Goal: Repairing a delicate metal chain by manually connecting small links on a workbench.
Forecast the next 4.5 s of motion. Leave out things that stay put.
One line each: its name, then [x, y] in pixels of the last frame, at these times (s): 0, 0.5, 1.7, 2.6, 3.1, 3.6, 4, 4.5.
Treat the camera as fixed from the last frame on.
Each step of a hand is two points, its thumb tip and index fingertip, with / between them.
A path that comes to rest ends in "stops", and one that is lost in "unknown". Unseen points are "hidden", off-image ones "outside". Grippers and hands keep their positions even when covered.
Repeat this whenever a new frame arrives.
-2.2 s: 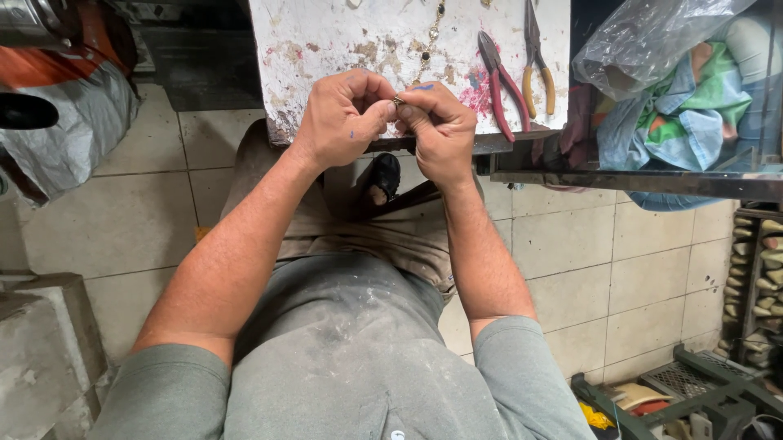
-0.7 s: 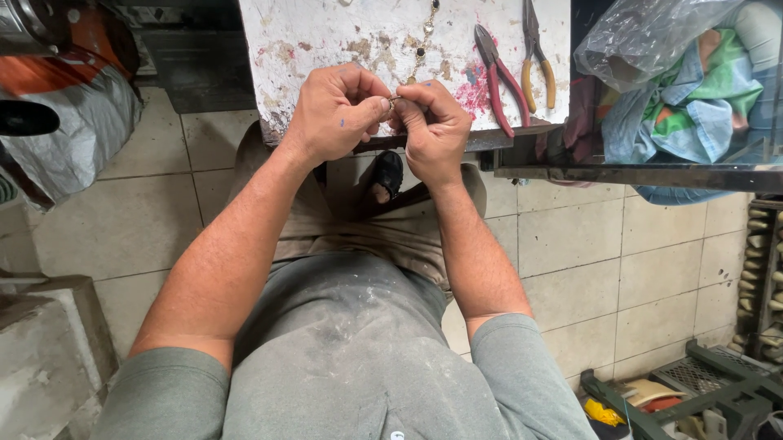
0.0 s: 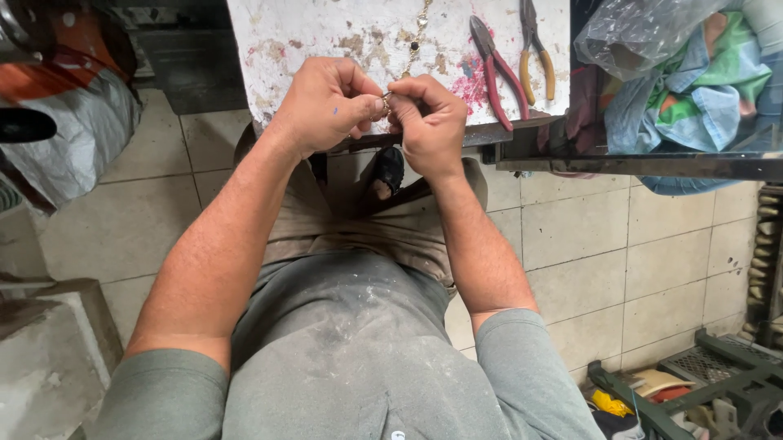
left hand: [380, 105]/[374, 104] [374, 99]/[379, 99] [363, 96]/[370, 83] [366, 105]/[367, 89] [385, 100]/[384, 93] [381, 97]/[382, 93] [380, 94]/[379, 95] [380, 97]/[378, 97]
right hand: [391, 91]/[390, 91] [393, 86]/[393, 84] [396, 87]/[400, 84] [393, 86]/[400, 82] [393, 91]/[399, 87] [401, 89]/[402, 84] [398, 89]/[400, 79] [394, 93]/[396, 79]

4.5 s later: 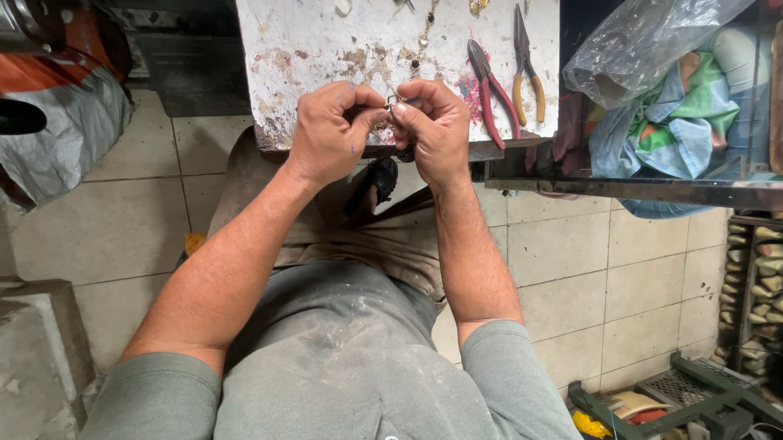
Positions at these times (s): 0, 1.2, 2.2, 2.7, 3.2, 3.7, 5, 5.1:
right hand: [396, 106]/[398, 93] [396, 111]/[407, 115] [394, 106]/[404, 101] [391, 107]/[398, 96] [393, 112]/[390, 97] [395, 115]/[390, 100] [389, 98]/[396, 83] [387, 99]/[395, 86]

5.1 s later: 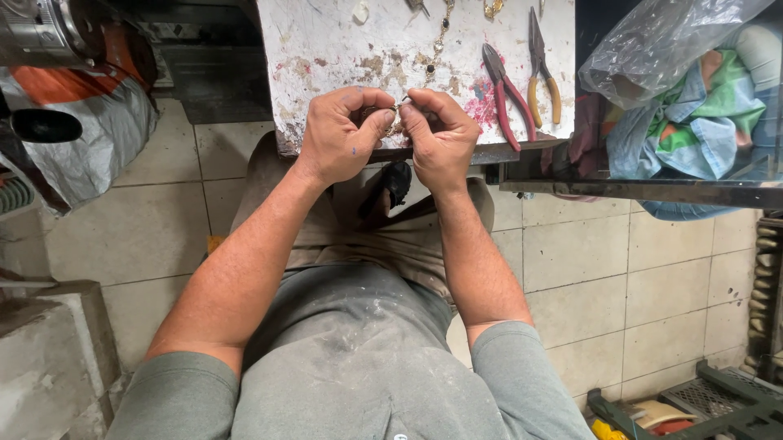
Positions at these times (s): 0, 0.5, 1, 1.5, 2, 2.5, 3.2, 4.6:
gold chain with black and pale stones: [396, 125] [394, 126] [396, 126] [398, 123] [397, 128] [372, 137] [379, 132] [388, 129]
left hand: [391, 108]/[392, 104] [390, 109]/[392, 103] [394, 114]/[393, 113] [393, 116]/[392, 117] [393, 117]/[394, 118] [379, 95]/[390, 87] [358, 85]/[373, 68] [386, 100]/[383, 88]
right hand: [402, 103]/[409, 90] [400, 104]/[405, 94] [401, 110]/[405, 104] [402, 115]/[406, 107] [407, 112]/[407, 108] [398, 106]/[398, 107] [407, 98]/[413, 94] [407, 109]/[410, 107]

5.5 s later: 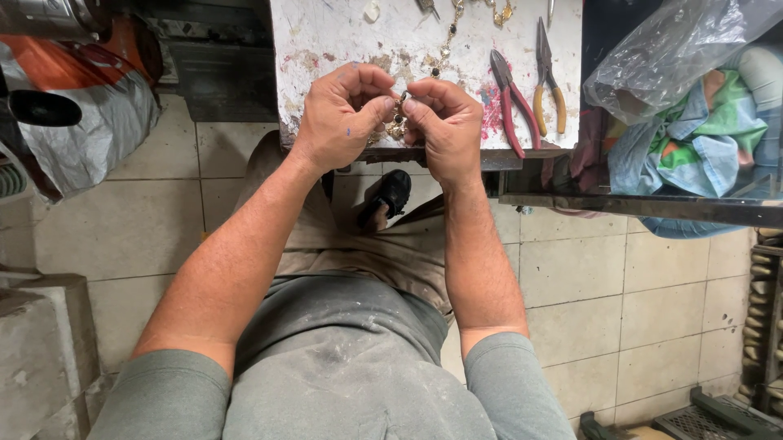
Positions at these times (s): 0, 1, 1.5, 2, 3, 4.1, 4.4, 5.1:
small square metal buckle ring: [404, 95] [402, 97] [402, 96] hidden hidden [407, 92] [410, 91] [432, 79]
right hand: [405, 103]/[408, 90] [403, 104]/[407, 93] [400, 102]/[405, 94] [399, 107]/[398, 107] [412, 106]/[414, 103] [409, 94]/[413, 84] [410, 93]/[418, 86] [431, 84]/[441, 81]

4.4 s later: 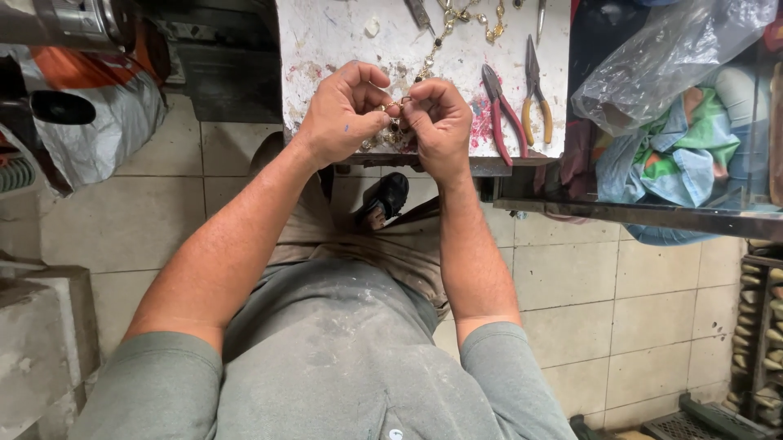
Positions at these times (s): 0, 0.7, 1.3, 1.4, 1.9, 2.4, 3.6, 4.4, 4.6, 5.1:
gold chain with black and pale stones: [393, 132] [397, 131] [389, 123] [390, 126] [383, 123] [371, 123] [381, 121] [390, 111] [395, 111] [391, 121]
small square metal buckle ring: [405, 100] [426, 89] [384, 67] [384, 67] [384, 67] [384, 67] [390, 76] hidden hidden hidden
left hand: [384, 117]/[387, 87] [390, 99]/[392, 109] [373, 108]/[373, 113] [371, 112]/[373, 115] [364, 103]/[364, 112] [360, 99]/[366, 107] [357, 94]/[360, 104] [358, 70]/[368, 83] [348, 72]/[362, 95] [348, 105]/[351, 126]
right hand: [405, 101]/[412, 96] [425, 94]/[434, 91] [400, 59]/[394, 57] [402, 53]/[397, 42] [391, 11]/[394, 6] [381, 105]/[373, 96] [385, 71]/[395, 67] [408, 86]/[418, 86] [414, 89]/[424, 88] [407, 102]/[419, 99]

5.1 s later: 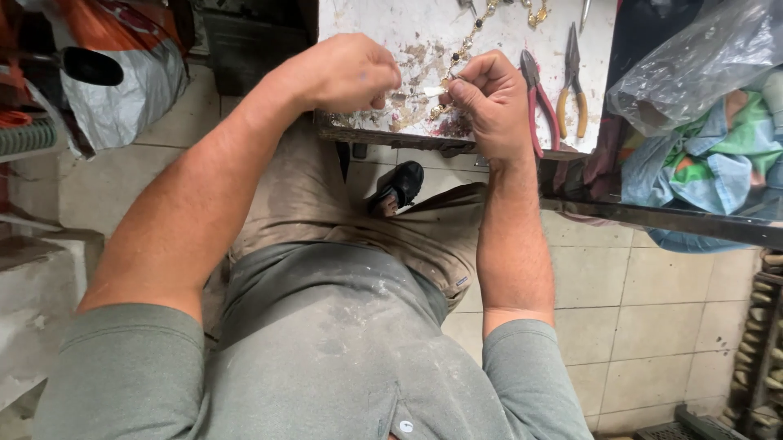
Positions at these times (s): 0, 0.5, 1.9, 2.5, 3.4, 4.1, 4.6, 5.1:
small square metal buckle ring: hidden hidden [437, 81] [437, 82] [431, 90] stops
left hand: [390, 80]/[389, 102] [428, 99]/[429, 106] [414, 88]/[415, 98] [412, 100]/[416, 106] [413, 95]/[425, 95] [412, 96]/[425, 96] [408, 100]/[425, 100] [416, 87]/[420, 96]
right hand: [449, 81]/[462, 79] [448, 84]/[454, 78] [440, 83]/[446, 78] [439, 85]/[446, 82] [430, 91]/[438, 78] [429, 89]/[432, 86] [434, 96]/[427, 101] [437, 95]/[439, 88]

